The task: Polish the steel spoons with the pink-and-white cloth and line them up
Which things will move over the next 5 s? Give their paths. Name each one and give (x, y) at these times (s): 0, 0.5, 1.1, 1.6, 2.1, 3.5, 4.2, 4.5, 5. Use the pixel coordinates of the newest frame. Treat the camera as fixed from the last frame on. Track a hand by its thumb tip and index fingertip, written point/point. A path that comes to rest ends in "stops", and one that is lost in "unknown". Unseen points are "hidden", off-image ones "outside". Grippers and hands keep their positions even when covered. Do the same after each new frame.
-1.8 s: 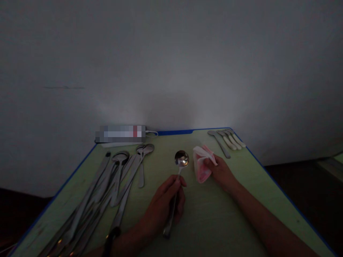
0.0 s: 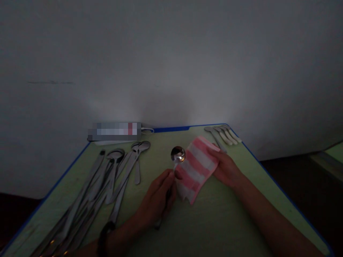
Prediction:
round-bowled steel spoon: (171, 182) (178, 185) (180, 187) (186, 183) (186, 183) (188, 183) (190, 182) (189, 180) (195, 175)
pink-and-white striped cloth: (196, 168) (200, 159) (193, 168) (196, 158) (195, 160) (200, 159) (202, 158) (195, 162) (215, 146)
left hand: (175, 174)/(180, 179) (184, 180)/(188, 188) (186, 183)/(187, 196) (188, 189)/(189, 201) (189, 191)/(187, 202) (188, 191)/(191, 198) (188, 189)/(192, 196) (188, 188)/(190, 194) (188, 190)/(193, 188)
right hand: (209, 150)/(203, 146) (220, 144)/(204, 146) (196, 161)/(189, 166) (201, 156)/(200, 147) (200, 154)/(197, 150) (203, 152)/(200, 151) (211, 151)/(200, 159) (205, 152)/(196, 159) (219, 143)/(217, 156)

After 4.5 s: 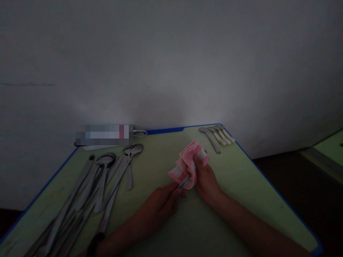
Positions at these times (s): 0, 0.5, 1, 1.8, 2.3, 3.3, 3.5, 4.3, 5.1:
round-bowled steel spoon: (183, 183) (189, 178) (183, 183) (184, 183) (187, 180) (186, 182) stops
pink-and-white striped cloth: (189, 164) (208, 147) (193, 160) (193, 161) (203, 151) (201, 155) stops
left hand: (181, 192)/(184, 198) (181, 194)/(187, 191) (180, 192)/(185, 196) (179, 195)/(184, 197) (180, 195)/(184, 195) (181, 199)/(184, 202) (182, 199)/(184, 203) stops
right hand: (198, 154)/(189, 162) (212, 145)/(210, 157) (200, 154)/(193, 160) (200, 154)/(194, 165) (206, 148)/(202, 148) (203, 150)/(200, 158) (202, 150)/(199, 158) stops

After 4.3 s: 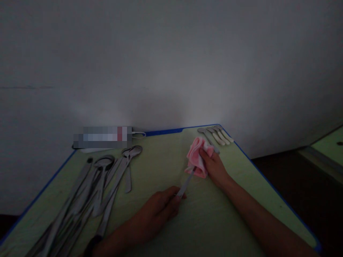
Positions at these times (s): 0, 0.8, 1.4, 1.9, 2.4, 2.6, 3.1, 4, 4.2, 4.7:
pink-and-white striped cloth: (199, 156) (199, 157) (198, 158) (195, 157) (198, 155) (191, 161) (201, 152) (199, 154) stops
left hand: (182, 200)/(185, 205) (182, 202)/(184, 206) (183, 203)/(184, 208) (181, 200)/(184, 198) (182, 201)/(185, 202) (183, 201)/(184, 204) (182, 199)/(186, 201) (184, 205)/(182, 217) (183, 205)/(182, 216) (183, 205)/(180, 215)
right hand: (201, 150)/(197, 157) (200, 150)/(197, 157) (202, 152)/(196, 158) (199, 151)/(195, 154) (203, 150)/(198, 157) (197, 153)/(190, 158) (205, 147)/(204, 155) unknown

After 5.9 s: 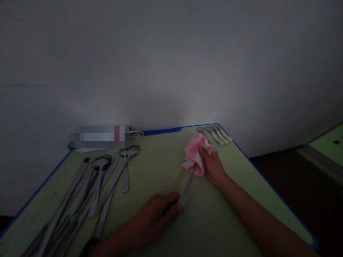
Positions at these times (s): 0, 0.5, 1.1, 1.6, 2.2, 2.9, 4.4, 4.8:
round-bowled steel spoon: (188, 186) (188, 186) (184, 186) (166, 172) (164, 168) (162, 167) (146, 135) (149, 140)
pink-and-white striped cloth: (197, 153) (196, 153) (196, 155) (172, 143) (172, 142) (171, 142) (164, 106) (178, 131)
left hand: (183, 208)/(181, 215) (184, 208)/(181, 216) (181, 204)/(180, 214) (167, 180)/(172, 186) (163, 174)/(168, 178) (159, 172)/(166, 179) (139, 145)/(137, 158) (128, 146)/(129, 157)
right hand: (200, 148)/(195, 150) (200, 148)/(195, 151) (200, 149)/(195, 151) (175, 138)/(174, 141) (173, 140)/(172, 139) (173, 137)/(173, 139) (171, 98)/(165, 105) (181, 128)/(168, 121)

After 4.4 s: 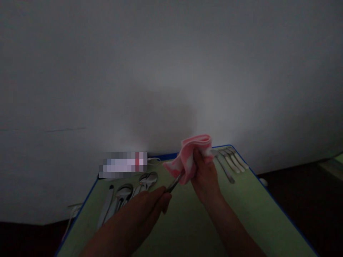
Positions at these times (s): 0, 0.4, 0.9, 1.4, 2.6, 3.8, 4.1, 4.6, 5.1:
round-bowled steel spoon: (174, 183) (176, 188) (172, 188) (168, 185) (173, 186) (178, 182) (181, 189) (182, 187) (196, 172)
pink-and-white striped cloth: (190, 156) (205, 185) (199, 189) (197, 180) (201, 183) (205, 158) (206, 164) (197, 164) (196, 164)
left hand: (170, 199)/(168, 210) (161, 200)/(161, 208) (158, 200)/(157, 206) (154, 196)/(152, 207) (155, 197)/(153, 206) (162, 199)/(169, 199) (164, 208)/(170, 212) (175, 201)/(174, 215) (185, 196)/(180, 207)
right hand: (197, 150)/(191, 153) (207, 181)/(195, 174) (201, 188)/(188, 179) (198, 174)/(194, 166) (199, 173)/(190, 171) (213, 154)/(209, 163) (218, 159)/(212, 175) (206, 161)/(199, 173) (202, 161)/(190, 166)

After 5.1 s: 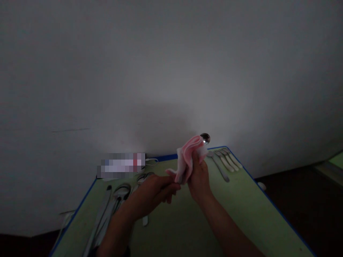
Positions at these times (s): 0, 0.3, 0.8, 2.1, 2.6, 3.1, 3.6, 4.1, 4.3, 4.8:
round-bowled steel spoon: (189, 165) (188, 162) (185, 189) (180, 170) (191, 183) (192, 183) (195, 190) stops
pink-and-white striped cloth: (189, 158) (184, 163) (187, 201) (203, 182) (205, 193) (205, 195) (202, 199) stops
left hand: (179, 187)/(174, 199) (164, 177)/(161, 185) (170, 176)/(168, 186) (147, 165)/(157, 176) (162, 186)/(170, 174) (166, 193)/(170, 179) (174, 199)/(178, 184) (175, 199)/(178, 185) stops
right hand: (194, 155)/(183, 161) (189, 156)/(184, 167) (183, 193)/(187, 202) (200, 175)/(204, 180) (200, 187)/(208, 191) (198, 190)/(209, 194) (195, 193)/(206, 197) stops

